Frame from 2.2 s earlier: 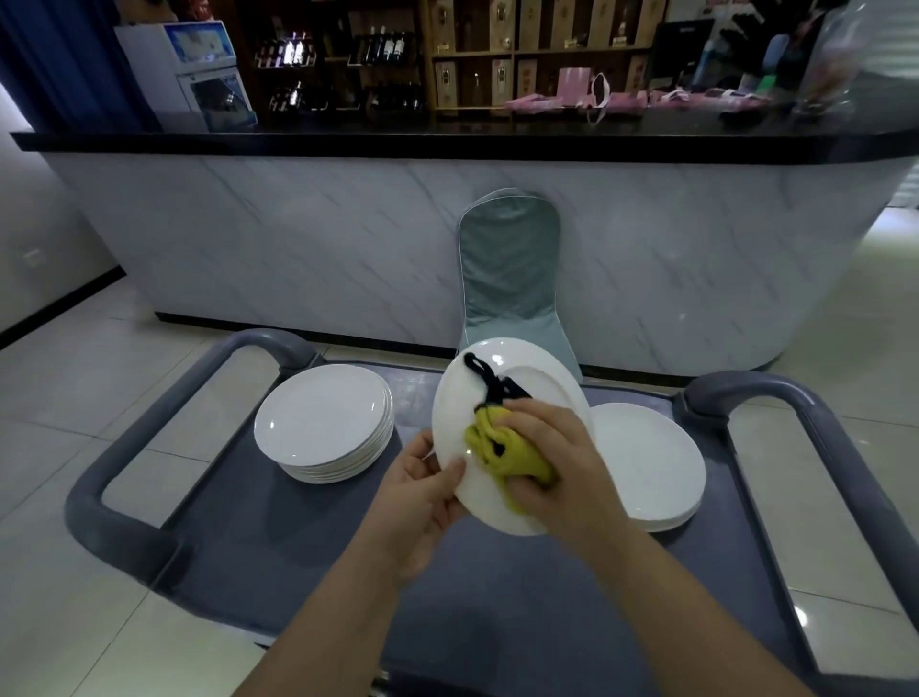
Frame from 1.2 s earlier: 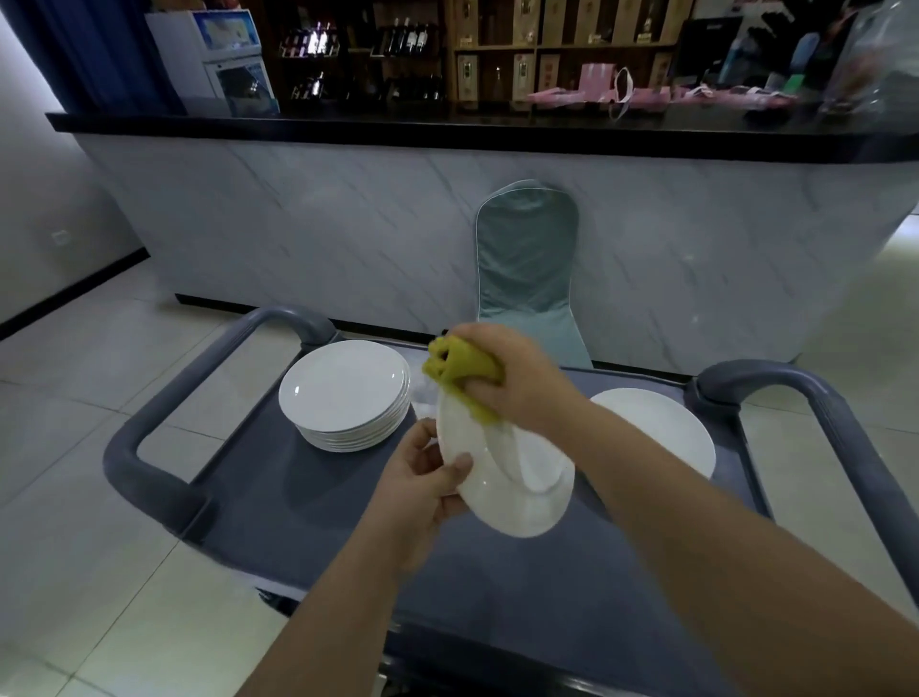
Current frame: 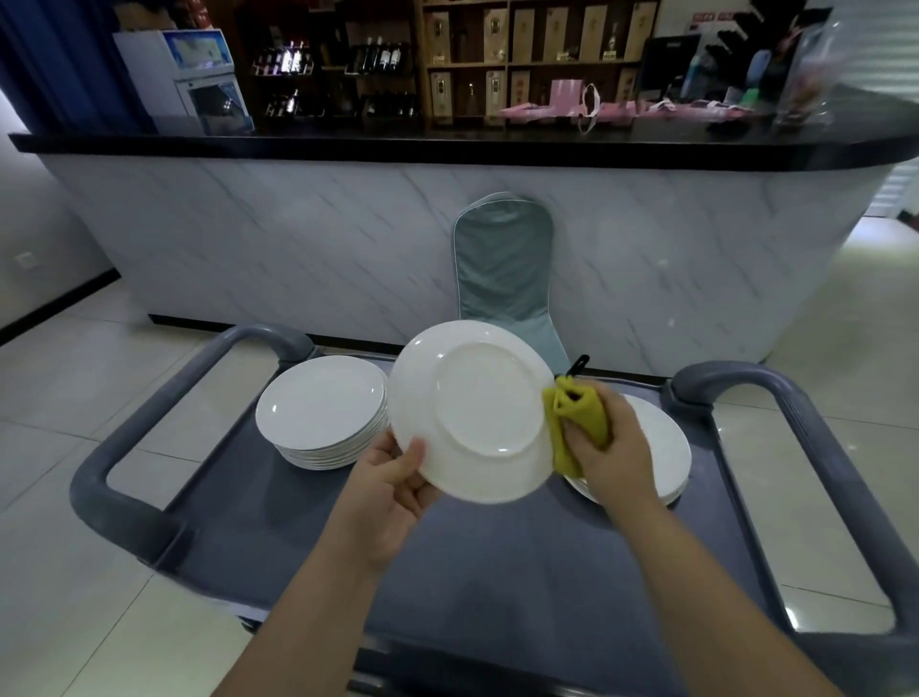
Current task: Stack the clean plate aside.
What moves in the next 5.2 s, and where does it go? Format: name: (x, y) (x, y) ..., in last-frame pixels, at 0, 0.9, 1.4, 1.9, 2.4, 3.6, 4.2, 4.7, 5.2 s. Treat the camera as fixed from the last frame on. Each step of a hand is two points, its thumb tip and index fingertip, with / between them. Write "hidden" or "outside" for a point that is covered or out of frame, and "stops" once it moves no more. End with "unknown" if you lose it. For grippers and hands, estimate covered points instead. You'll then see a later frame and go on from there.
yellow cleaning cloth: (574, 420) (501, 431) (599, 480) (741, 509) (720, 492) (362, 416) (357, 398) (360, 395) (363, 386)
white round plate: (475, 411) (514, 431) (565, 450) (637, 399) (611, 438) (631, 449) stops
white round plate: (322, 402) (322, 402) (322, 402) (322, 402) (322, 402) (322, 402) (318, 410) (321, 407) (302, 385)
left hand: (425, 440)/(433, 412) (472, 454)/(469, 433) (527, 457)/(527, 436) (612, 403)/(644, 383) (602, 491)/(630, 480) (281, 436)/(278, 439) (257, 438)/(250, 452) (266, 434)/(269, 445) (244, 376)/(245, 380)
right hand: (558, 417)/(563, 382) (501, 449)/(498, 396) (594, 495)/(599, 446) (726, 500)/(743, 463) (706, 483)/(723, 458) (351, 417)/(353, 391) (347, 400)/(345, 378) (349, 396)/(350, 376) (353, 389)/(351, 368)

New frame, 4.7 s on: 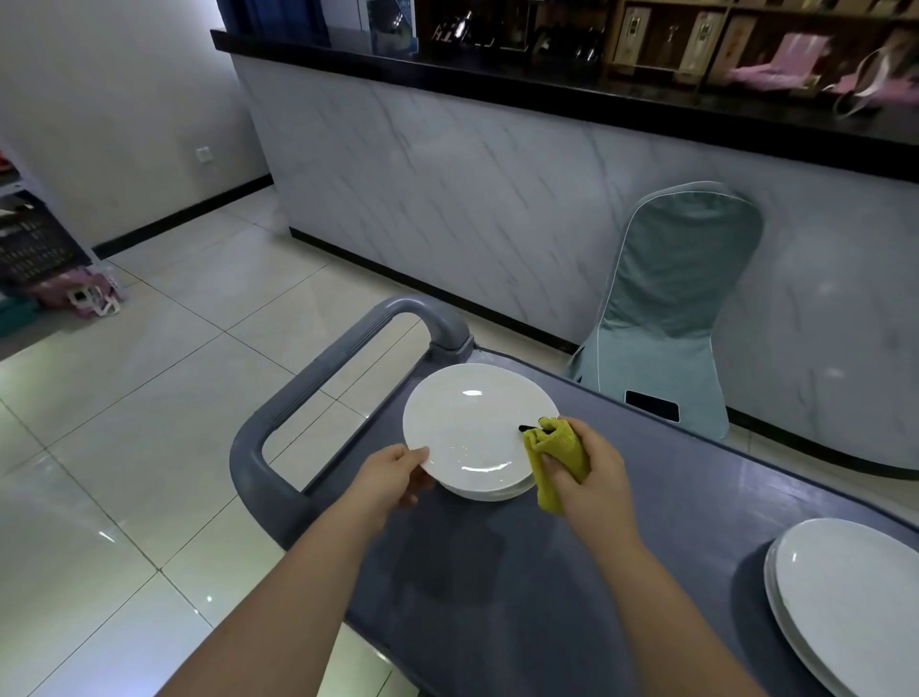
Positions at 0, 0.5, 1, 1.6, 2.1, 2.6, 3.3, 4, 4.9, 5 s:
yellow cleaning cloth: (556, 456) (566, 448) (575, 441) (643, 516) (768, 591) (789, 617) (914, 573) (900, 660) outside outside
white round plate: (481, 427) (469, 400) (449, 386) (580, 467) (705, 532) (721, 549) (798, 657) (707, 633) (739, 630) (775, 626)
left hand: (424, 450)/(425, 465) (420, 383)/(419, 387) (413, 356)/(401, 346) (533, 522)/(537, 450) (659, 619)/(689, 522) (691, 654)/(713, 536) outside/(808, 621) (807, 627)/(776, 609) (872, 640)/(833, 604) (805, 591)/(812, 592)
right hand: (543, 453)/(546, 425) (552, 448)/(553, 419) (559, 437)/(563, 406) (629, 527)/(632, 473) (755, 599)/(769, 535) (769, 620)/(792, 559) (884, 572)/outside (830, 675)/(860, 589) (858, 656)/(908, 606) (918, 639)/outside

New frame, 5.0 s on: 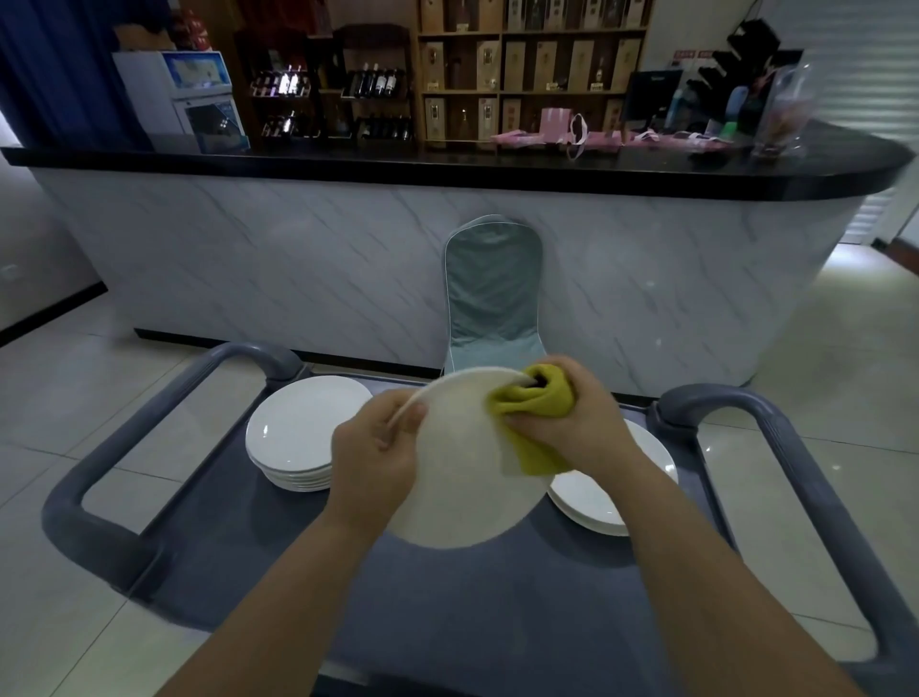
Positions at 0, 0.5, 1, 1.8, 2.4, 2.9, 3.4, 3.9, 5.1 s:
yellow cleaning cloth: (534, 410) (534, 420) (560, 441) (475, 411) (453, 430) (486, 431) (475, 395) (434, 430) (443, 442)
white round plate: (465, 457) (485, 458) (490, 458) (431, 436) (405, 440) (422, 417) (411, 378) (416, 406) (432, 453)
left hand: (415, 401)/(428, 404) (500, 391)/(488, 400) (447, 403)/(458, 399) (451, 382)/(448, 389) (405, 388)/(407, 391) (391, 366)/(393, 368) (373, 327)/(378, 336) (407, 385)/(413, 402) (398, 448)/(416, 434)
right hand: (501, 418)/(524, 381) (500, 419)/(529, 405) (528, 433)/(552, 412) (452, 407)/(469, 393) (433, 422)/(454, 411) (466, 416)/(488, 410) (450, 380)/(478, 365) (434, 414)/(442, 398) (435, 452)/(451, 408)

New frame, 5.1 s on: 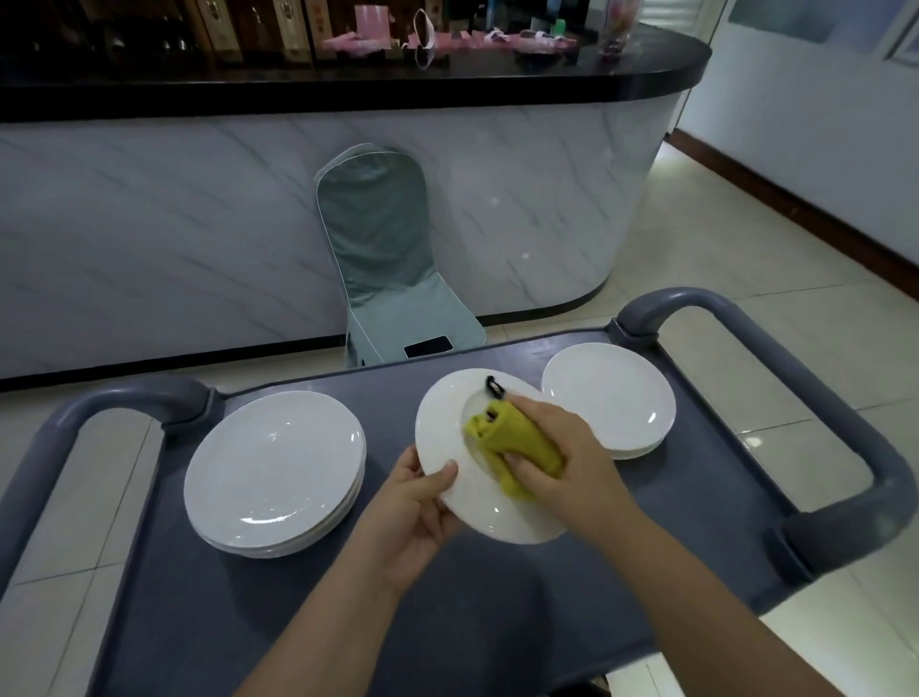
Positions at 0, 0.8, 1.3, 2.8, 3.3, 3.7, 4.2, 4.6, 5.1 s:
yellow cleaning cloth: (510, 440) (542, 374) (456, 448) (510, 435) (466, 427) (483, 418) (526, 379) (537, 363) (508, 455)
white round plate: (495, 456) (524, 466) (506, 468) (460, 398) (469, 418) (485, 426) (531, 470) (538, 475) (496, 404)
left hand: (460, 467)/(458, 438) (505, 505)/(497, 453) (482, 501)/(475, 445) (436, 432)/(438, 406) (443, 456)/(432, 415) (458, 471)/(451, 421) (509, 504)/(503, 444) (503, 509)/(497, 451) (482, 440)/(472, 406)
right hand: (506, 455)/(502, 397) (532, 378)/(542, 333) (460, 466)/(443, 404) (498, 444)/(508, 389) (456, 441)/(457, 385) (475, 431)/(483, 373) (516, 393)/(519, 334) (526, 373)/(530, 320) (495, 469)/(507, 415)

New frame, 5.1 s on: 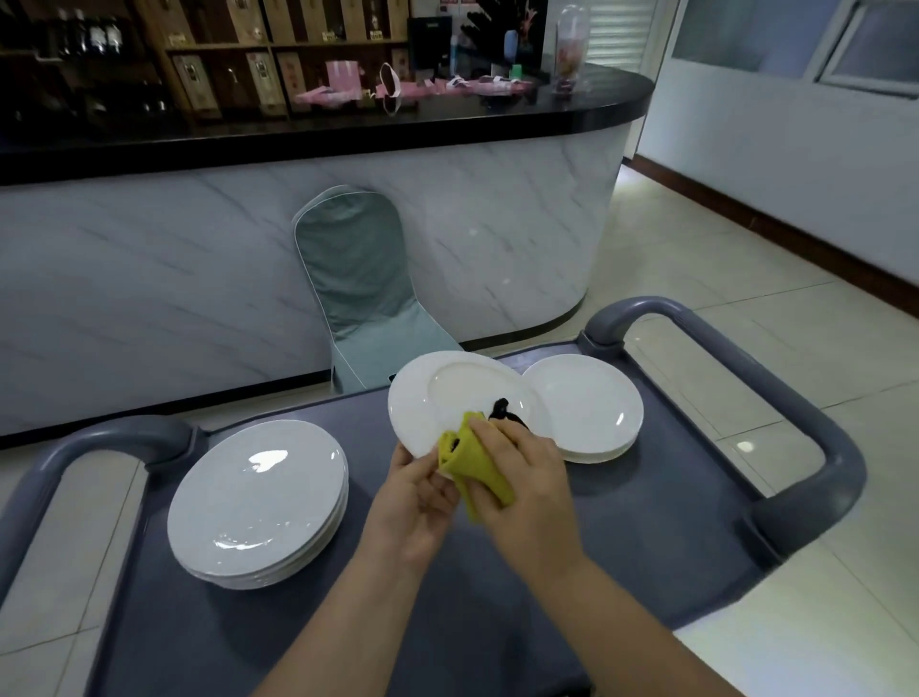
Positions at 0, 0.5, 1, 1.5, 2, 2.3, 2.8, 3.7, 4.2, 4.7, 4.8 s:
yellow cleaning cloth: (474, 458) (507, 404) (575, 409) (681, 415) (695, 411) (688, 430) (630, 417) (301, 496) (316, 492) (308, 473) (305, 470)
white round plate: (468, 417) (498, 425) (564, 426) (597, 338) (575, 380) (580, 396) stops
white round plate: (257, 497) (257, 497) (257, 497) (257, 497) (257, 497) (257, 497) (257, 497) (257, 497) (253, 512) (190, 488) (193, 480)
left hand: (451, 448)/(442, 418) (479, 466)/(470, 421) (545, 441)/(536, 407) (578, 352)/(601, 327) (587, 421)/(603, 397) (593, 458)/(607, 444) (578, 428)/(578, 407) (216, 558)/(199, 599) (164, 582)/(171, 594) (105, 460)/(110, 468) (115, 443)/(119, 453)
right hand: (463, 473)/(471, 420) (496, 413)/(506, 368) (567, 424)/(577, 376) (672, 419)/(677, 384) (686, 414)/(692, 381) (681, 429)/(686, 398) (622, 419)/(627, 382) (296, 506)/(287, 459) (304, 501)/(301, 455) (301, 481)/(288, 434) (300, 477)/(281, 432)

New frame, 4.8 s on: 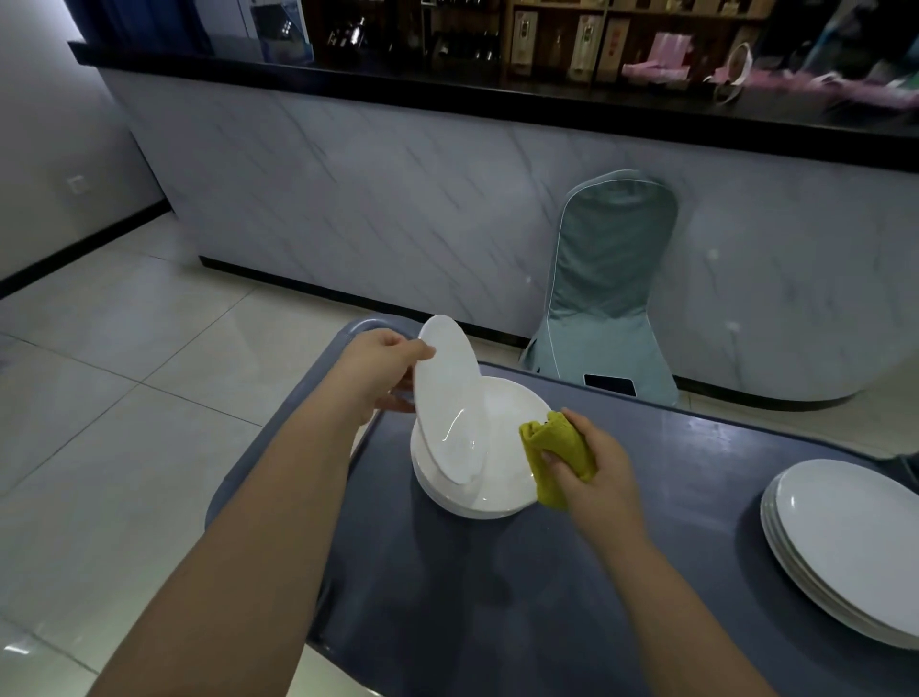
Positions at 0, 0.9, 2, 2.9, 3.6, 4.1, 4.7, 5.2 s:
yellow cleaning cloth: (556, 453) (595, 413) (656, 496) (800, 528) (742, 486) (769, 476) (827, 487) (848, 522)
white round plate: (448, 400) (562, 479) (678, 495) (650, 506) (656, 501) (654, 499) (701, 488) (683, 483)
left hand: (430, 349)/(426, 357) (513, 522)/(517, 449) (629, 526)/(652, 446) (651, 430)/(652, 449) (702, 454)/(698, 464) (668, 427)/(681, 439) (780, 432)/(749, 431) (700, 408)/(689, 402)
right hand: (545, 455)/(554, 408) (588, 425)/(602, 382) (645, 514)/(660, 457) (759, 538)/(774, 462) (707, 492)/(733, 454) (717, 477)/(748, 440) (771, 466)/(804, 450) (787, 494)/(829, 477)

